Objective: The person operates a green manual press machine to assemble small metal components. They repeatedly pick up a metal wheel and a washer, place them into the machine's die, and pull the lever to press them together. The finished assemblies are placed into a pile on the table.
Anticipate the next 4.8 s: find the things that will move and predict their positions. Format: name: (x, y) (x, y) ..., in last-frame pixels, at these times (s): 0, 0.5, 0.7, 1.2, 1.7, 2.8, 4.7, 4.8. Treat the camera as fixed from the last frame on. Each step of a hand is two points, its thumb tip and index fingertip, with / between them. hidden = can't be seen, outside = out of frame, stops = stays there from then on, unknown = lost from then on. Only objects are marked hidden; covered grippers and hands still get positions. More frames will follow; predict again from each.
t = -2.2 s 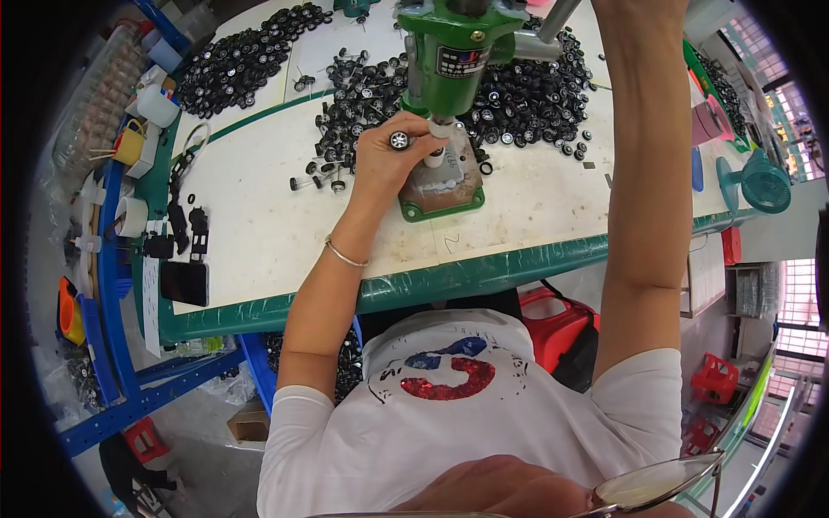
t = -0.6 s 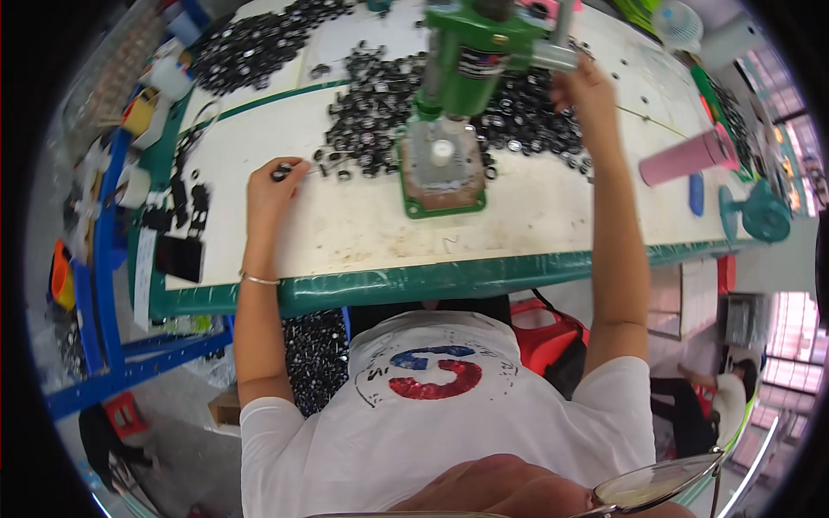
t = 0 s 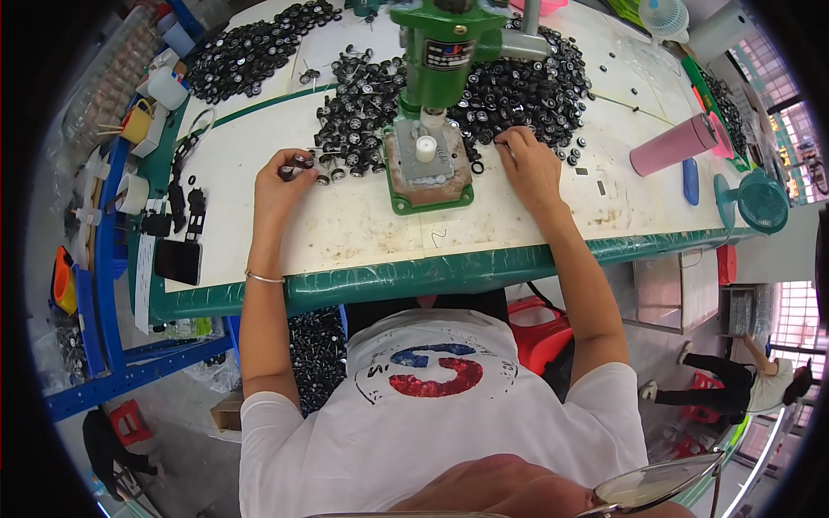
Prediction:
bunch of black wheel-and-axle assemblies: (289, 170) (319, 163) (343, 146) (406, 129) (406, 129) (389, 126) (321, 167) (324, 165)
small black wheel: (500, 140) (429, 142) (423, 143) (425, 145) (425, 145) (425, 145) hidden hidden
left hand: (313, 171)/(307, 157) (342, 165)/(344, 138) (370, 151)/(372, 131) (433, 138)/(433, 124) (437, 137)/(434, 127) (412, 127)/(413, 109) (350, 168)/(351, 155) (356, 165)/(357, 153)
right hand: (502, 149)/(505, 144) (438, 133)/(435, 132) (428, 131)/(426, 129) (543, 51)/(527, 47) unknown

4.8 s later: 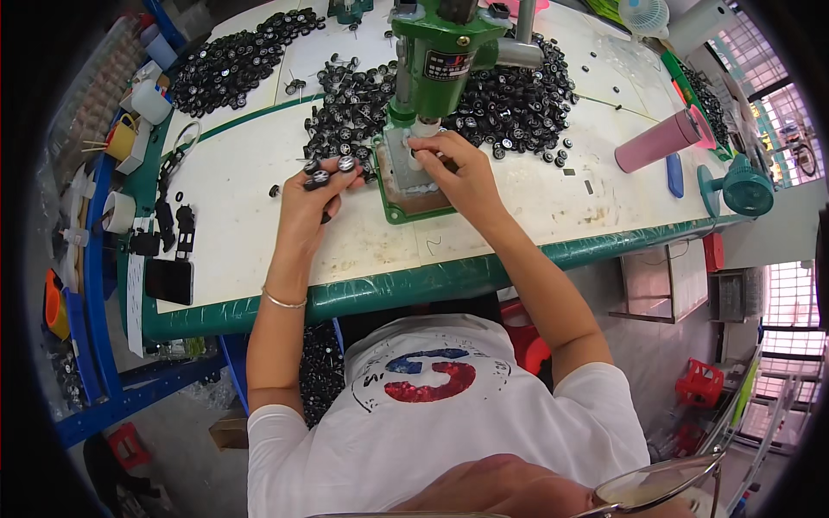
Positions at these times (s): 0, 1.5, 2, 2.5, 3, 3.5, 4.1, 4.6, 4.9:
metal press lever: (526, 18) (563, 34) (539, 7) (528, 11) (528, 11) (528, 11) (528, 11) (528, 11) (540, 7)
bunch of black wheel-and-axle assemblies: (316, 176) (395, 141) (396, 128) (258, 191) (251, 191) (234, 206) (343, 153) (393, 138) (396, 139)
small black wheel: hidden hidden hidden hidden (500, 152) (498, 149) (418, 152) stops
black wheel with metal axle: (275, 192) (275, 192) (275, 192) (268, 192) (262, 192) (256, 192) (377, 135) hidden hidden
left hand: (349, 175)/(349, 162) (429, 148)/(419, 139) (418, 132)/(414, 120) (280, 186)/(264, 195) (270, 192)/(266, 192) (259, 202)/(255, 192) (381, 148)/(377, 145) (429, 141)/(423, 134) (432, 142)/(426, 133)
right hand: (422, 160)/(416, 138) outside/(667, 19) outside (536, 36)/(527, 41) (500, 159)/(500, 152) (494, 155)/(492, 143) (420, 163)/(415, 145) (522, 64)/(509, 53) outside

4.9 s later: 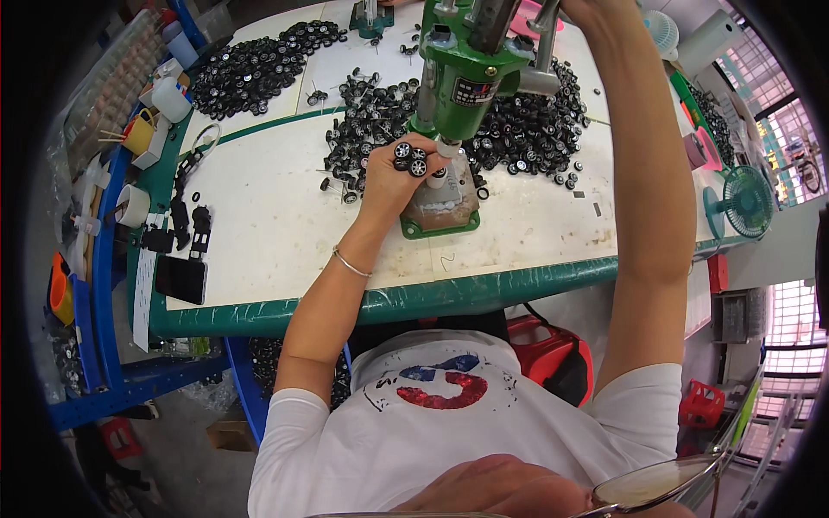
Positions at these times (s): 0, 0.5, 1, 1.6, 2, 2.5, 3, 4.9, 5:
metal press lever: (548, 36) (551, 57) (547, 61) (536, 41) (536, 43) (536, 43) (536, 43) (536, 43) (525, 41)
bunch of black wheel-and-axle assemblies: (409, 159) (403, 165) (412, 165) (328, 200) (308, 177) (365, 163) (376, 160) (403, 157) (397, 161)
small black wheel: hidden hidden hidden hidden (520, 159) (506, 167) (512, 171) (431, 175) (431, 175)
left hand: (443, 163)/(438, 155) (439, 167)/(434, 158) (444, 167)/(437, 156) (349, 206)/(339, 194) (338, 176)/(337, 169) (396, 156)/(398, 152) (408, 157)/(408, 147) (440, 164)/(431, 149) (436, 165)/(428, 153)
right hand: outside outside outside/(630, 3) (576, 30)/(554, 31) (517, 167)/(521, 157) (511, 174)/(513, 167) (509, 176)/(511, 165) (558, 24)/(534, 22) outside

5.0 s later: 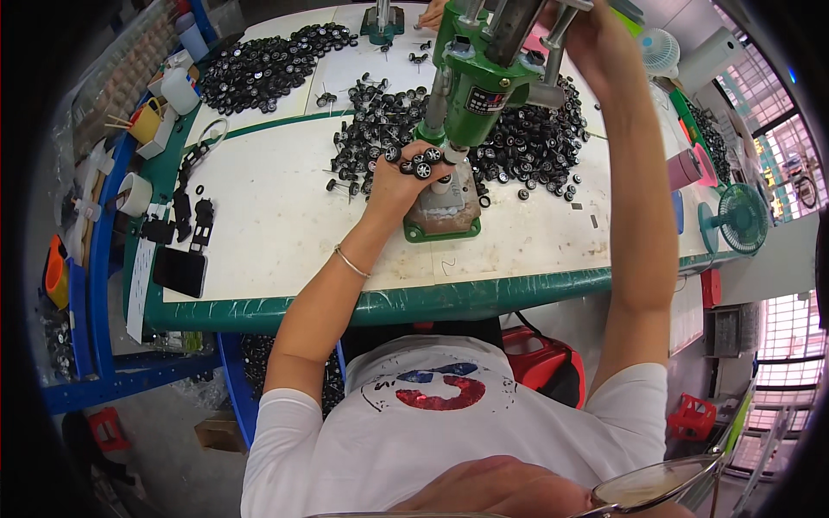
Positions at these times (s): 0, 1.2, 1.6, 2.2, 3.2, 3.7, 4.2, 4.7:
metal press lever: (554, 57) (595, 93) (577, 59) (565, 59) (565, 59) (565, 59) (557, 58) (576, 69)
bunch of black wheel-and-axle assemblies: (414, 162) (418, 168) (429, 157) (325, 175) (357, 159) (406, 161) (417, 161) (419, 163)
left hand: (453, 170)/(446, 158) (455, 176)/(446, 164) (460, 162)/(455, 155) (344, 183)/(324, 190) (389, 156)/(391, 149) (441, 172)/(431, 162) (457, 171)/(450, 149) (458, 173)/(450, 155)
right hand: outside (717, 87)/(685, 101) outside (542, 175)/(545, 171) (456, 183)/(458, 174) (477, 160)/(478, 143) outside outside

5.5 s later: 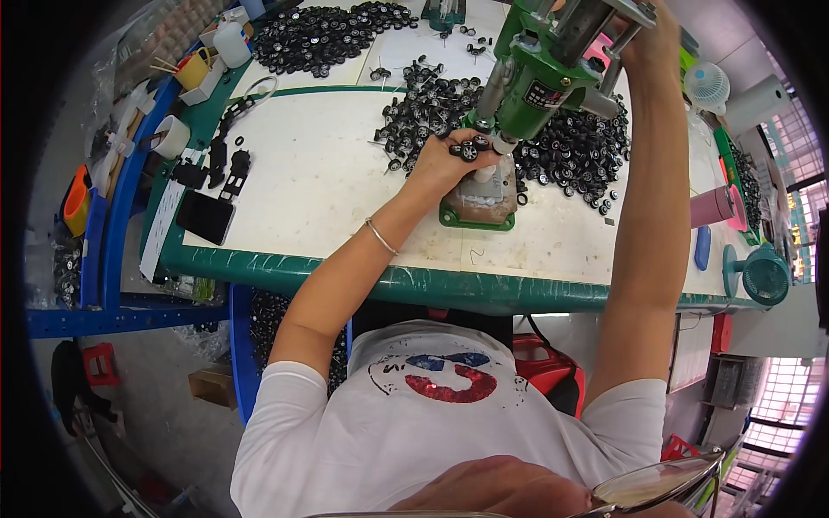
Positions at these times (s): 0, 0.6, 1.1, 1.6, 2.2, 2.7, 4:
metal press lever: (614, 67) (609, 69) (609, 69) (609, 69) (609, 69) (609, 69) (625, 83)
bunch of black wheel-and-axle assemblies: (466, 146) (366, 157) (355, 139) (435, 141) (446, 144) (460, 145) (463, 146)
small black wheel: hidden (571, 189) (546, 176) (487, 163) stops
left hand: (493, 160)/(484, 146) (384, 168)/(377, 159) (389, 149)/(384, 142) (467, 157)/(463, 144) (478, 158)/(470, 143) (491, 167)/(483, 148) (494, 163)/(486, 146)
right hand: outside (572, 190)/(576, 185) (546, 185)/(549, 171) (488, 176)/(490, 161) (483, 158)/(483, 154) (526, 143)/(522, 145) (699, 0)/(690, 27)

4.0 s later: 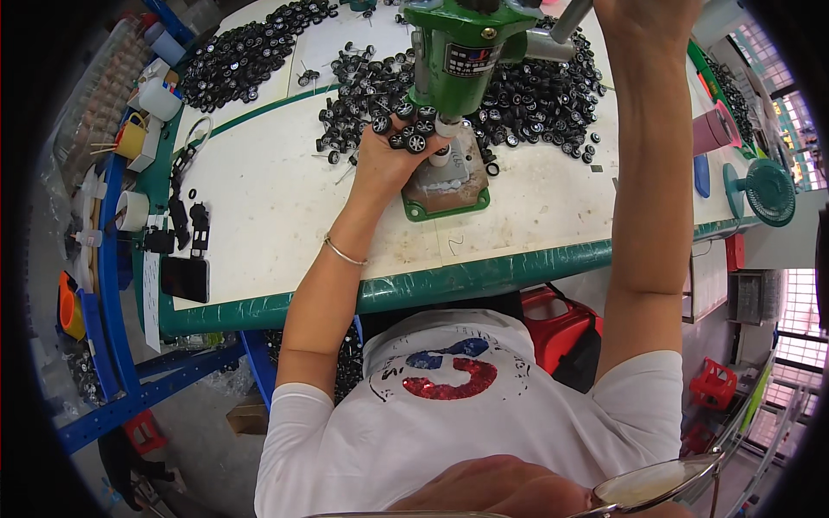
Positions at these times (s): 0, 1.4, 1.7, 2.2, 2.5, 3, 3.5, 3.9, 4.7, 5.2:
metal press lever: (573, 16) outside (554, 1) (554, 1) (554, 1) (554, 1) (554, 1) (554, 1) (551, 0) (560, 6)
bunch of black wheel-and-axle assemblies: (408, 132) (328, 180) (314, 346) hidden hidden hidden hidden hidden hidden hidden
small black wheel: hidden hidden hidden hidden (498, 152) (508, 141) (449, 144) (434, 146) (439, 152) (439, 152)
black wheel with metal axle: hidden hidden hidden hidden hidden (327, 129) (352, 131) (345, 119) (444, 131) (442, 136)
left hand: (448, 141)/(435, 123) (358, 188)/(356, 185) (328, 367)/(321, 349) (360, 304)/(361, 288) (367, 169)/(359, 160) (329, 133)/(330, 130) (357, 138)/(358, 128) (347, 130)/(348, 123) (449, 137)/(451, 128) (446, 141)/(446, 131)

